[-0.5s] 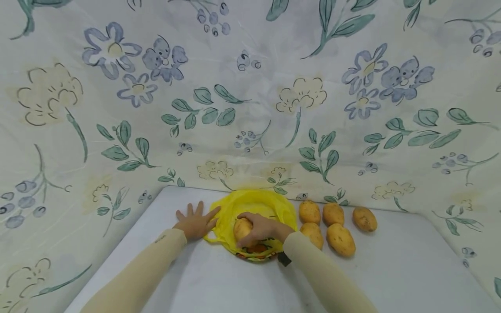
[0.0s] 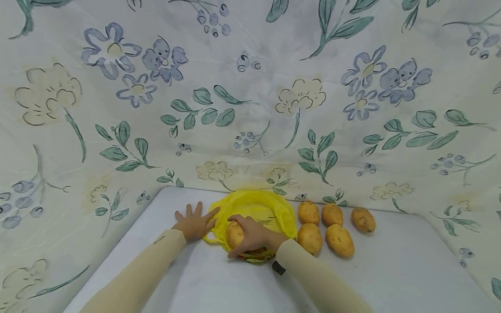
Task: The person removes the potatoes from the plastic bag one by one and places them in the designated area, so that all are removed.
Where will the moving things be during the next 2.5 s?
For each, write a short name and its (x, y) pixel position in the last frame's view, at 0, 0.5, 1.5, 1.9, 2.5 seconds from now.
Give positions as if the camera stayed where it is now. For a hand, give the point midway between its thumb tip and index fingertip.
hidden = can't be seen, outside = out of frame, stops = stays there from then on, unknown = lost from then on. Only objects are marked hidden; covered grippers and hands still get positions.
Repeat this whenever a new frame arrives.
yellow-brown potato: (236, 234) (235, 236) (289, 205) (332, 215) hidden
right hand: (216, 235) (215, 237) (267, 205) (309, 212) unknown

